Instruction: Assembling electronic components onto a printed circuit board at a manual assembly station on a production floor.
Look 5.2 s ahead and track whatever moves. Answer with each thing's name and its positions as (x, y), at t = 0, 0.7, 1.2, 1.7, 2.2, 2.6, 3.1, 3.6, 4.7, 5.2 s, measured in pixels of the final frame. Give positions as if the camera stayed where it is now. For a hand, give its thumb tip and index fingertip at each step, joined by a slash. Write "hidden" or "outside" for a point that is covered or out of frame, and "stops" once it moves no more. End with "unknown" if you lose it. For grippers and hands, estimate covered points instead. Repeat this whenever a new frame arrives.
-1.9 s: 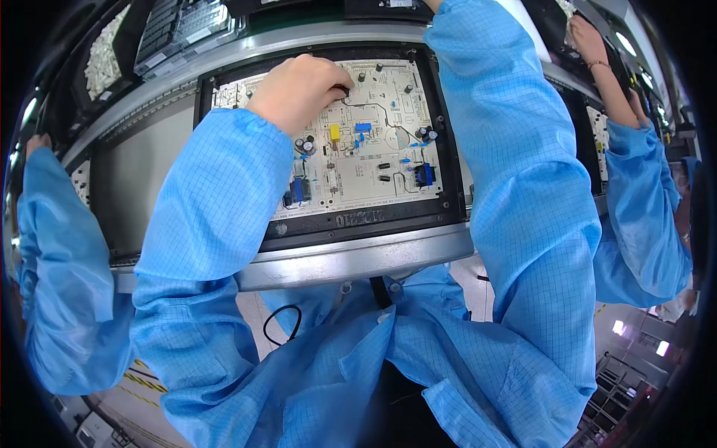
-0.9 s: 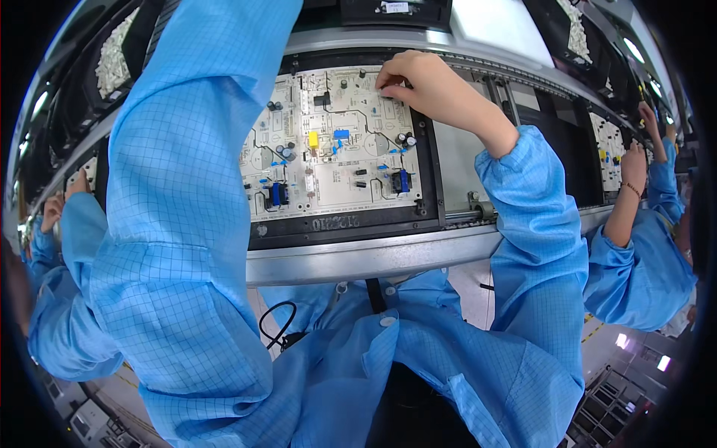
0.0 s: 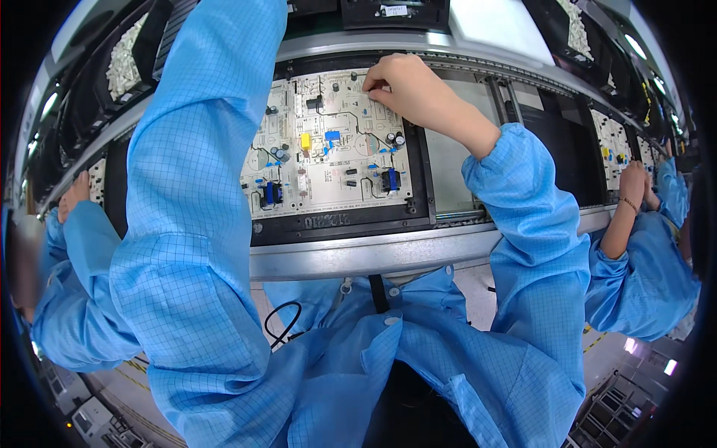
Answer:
small black capacitor: (367, 93) (383, 109) (389, 113) (389, 113) (389, 113) (389, 113) (389, 113) (389, 113) hidden hidden
small dark cylindrical capacitor: hidden (345, 60) (379, 198) (372, 190) (364, 188) (362, 190) (358, 207) (358, 207) hidden hidden
small black capacitor: hidden hidden hidden hidden hidden hidden (478, 4) (495, 89) (503, 95) (580, 101)
left hand: outside (343, 72)/(345, 53) (379, 207)/(374, 195) (375, 200)/(370, 188) (367, 197)/(360, 185) (367, 201)/(359, 190) (336, 181)/(312, 152) outside/(208, 3) outside (496, 182)/(493, 175)
right hand: (373, 92)/(370, 86) (380, 102)/(376, 96) outside outside outside outside (478, 4)/outside (495, 91)/(497, 85) (503, 97)/(511, 94) (580, 103)/(583, 100)

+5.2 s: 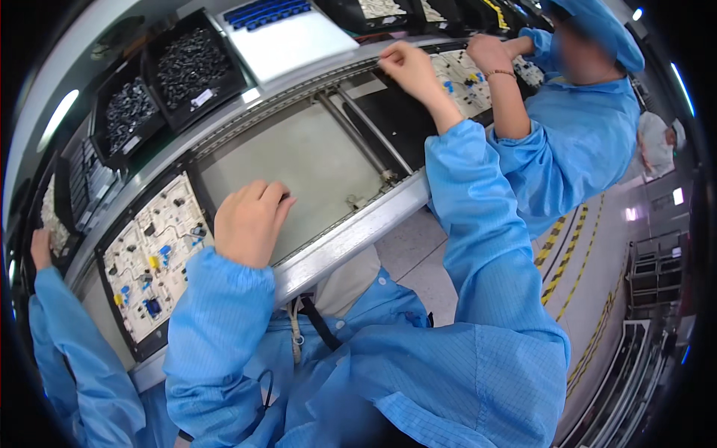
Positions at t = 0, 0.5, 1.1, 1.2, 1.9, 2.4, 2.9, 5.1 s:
small black capacitor: (380, 59) (437, 58) (435, 59) (435, 60) hidden hidden hidden hidden
flat black rectangular component: (287, 196) hidden hidden hidden hidden (265, 240) (246, 235) (198, 196)
left hand: (290, 203)/(281, 200) (263, 222)/(261, 205) (281, 223)/(281, 204) (282, 224)/(283, 206) (270, 240)/(269, 222) (258, 240)/(253, 233) (224, 243)/(229, 238) (168, 219)/(171, 208)
right hand: (380, 62)/(383, 56) (438, 59)/(438, 59) (435, 60)/(434, 55) (435, 61)/(435, 56) (426, 61)/(426, 59) (433, 68)/(435, 67) (407, 94)/(417, 90) (212, 37)/(219, 31)

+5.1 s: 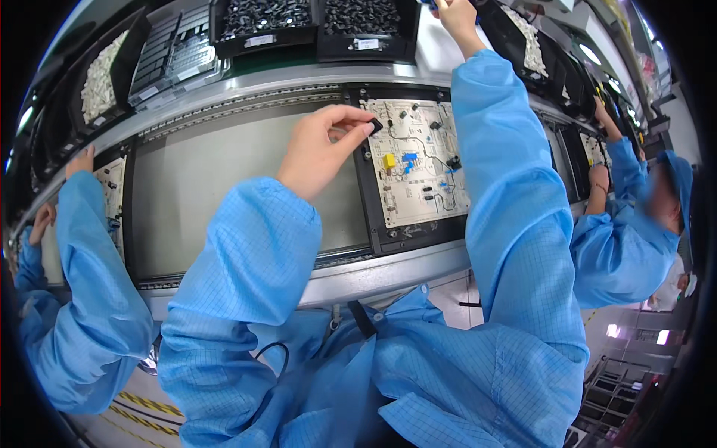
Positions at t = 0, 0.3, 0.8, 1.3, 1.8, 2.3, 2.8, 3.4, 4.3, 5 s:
flat black rectangular component: (374, 125) (402, 114) (402, 119) (402, 122) (386, 125) stops
blue and black transformer: (430, 3) (476, 36) (483, 80) (475, 85) (496, 102) (497, 129) (507, 141) (487, 194) (469, 200) (462, 203)
left hand: (371, 130)/(373, 121) (401, 114)/(398, 108) (404, 118)/(403, 113) (404, 120)/(403, 113) (317, 30)/outside (222, 45)/(206, 31) (233, 41)/(216, 35) (235, 44)/(213, 34) (212, 40)/(199, 35) (193, 30)/(197, 18)
right hand: outside (473, 27)/(465, 32) (469, 74)/(461, 71) (461, 79)/(454, 74) (467, 97)/(453, 82) (445, 146)/(438, 127) (468, 146)/(463, 119) (483, 200)/(479, 175) (470, 202)/(458, 181) (460, 205)/(450, 184)

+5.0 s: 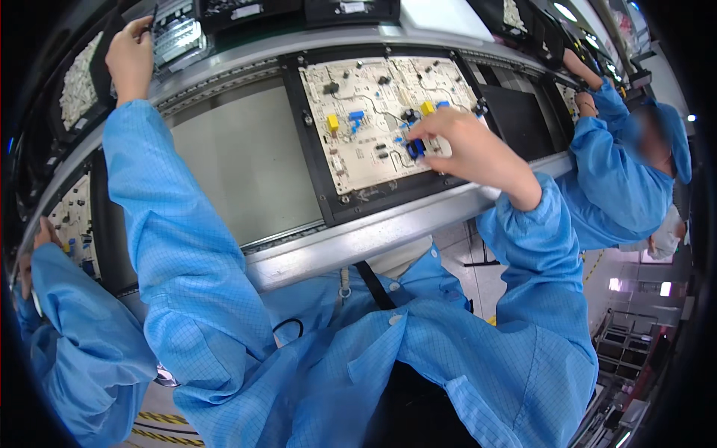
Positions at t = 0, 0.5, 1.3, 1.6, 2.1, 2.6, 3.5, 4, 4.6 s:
blue and black transformer: (416, 148) (421, 150) (448, 138) (443, 120) stops
flat black rectangular component: (148, 27) (160, 6) outside (405, 4) (428, 54) (407, 61) stops
small black capacitor: hidden hidden hidden hidden hidden outside (455, 29) (458, 35) (437, 61)
left hand: (144, 30)/(147, 18) (162, 9)/(157, 3) outside (361, 15)/(365, 2) (409, 60)/(408, 53) (392, 69)/(391, 63) outside outside outside
right hand: (428, 159)/(414, 136) (420, 165)/(412, 139) (420, 154)/(409, 129) outside outside outside (446, 37)/(458, 34) (446, 41)/(457, 38) (431, 66)/(425, 61)

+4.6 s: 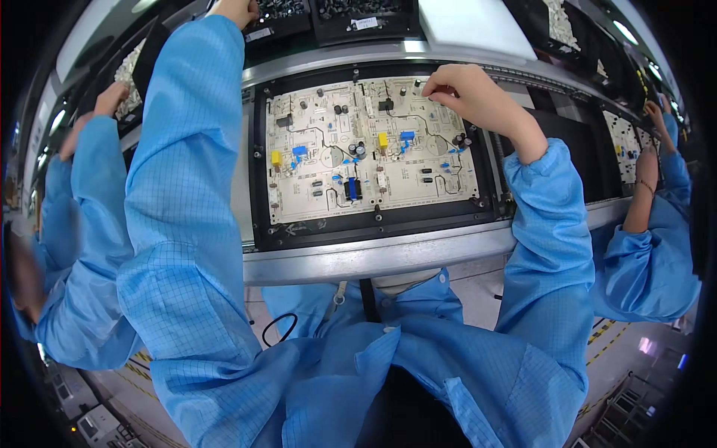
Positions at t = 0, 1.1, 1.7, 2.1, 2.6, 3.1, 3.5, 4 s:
small dark cylindrical capacitor: hidden (250, 2) (284, 180) (304, 203) (315, 203) (304, 205) stops
left hand: (252, 17)/(249, 16) (241, 9)/(243, 1) (277, 187)/(275, 168) (301, 210)/(298, 192) (309, 210)/(309, 194) (299, 213)/(298, 196) (303, 212)/(303, 196) (298, 214)/(298, 199)
right hand: (431, 95)/(427, 89) (440, 93)/(435, 85) outside outside outside outside outside outside

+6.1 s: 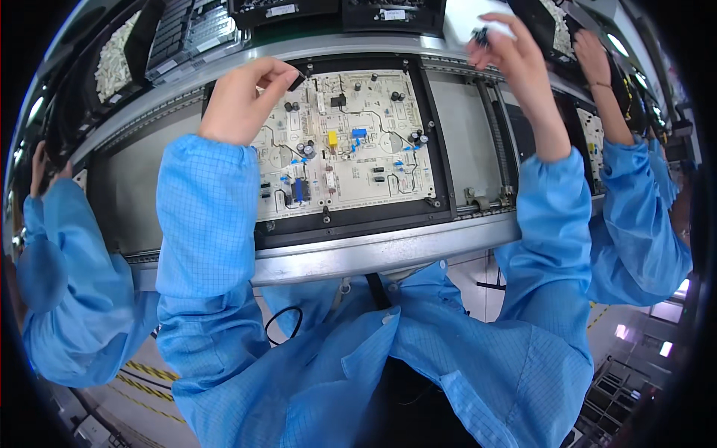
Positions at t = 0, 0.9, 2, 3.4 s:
blue and black transformer: (482, 38) (422, 154) (399, 177) (404, 170)
left hand: (288, 77)/(287, 73) outside outside (379, 189)/(384, 176)
right hand: (492, 34)/(474, 19) (424, 167)/(416, 140) (406, 189)/(399, 163) outside

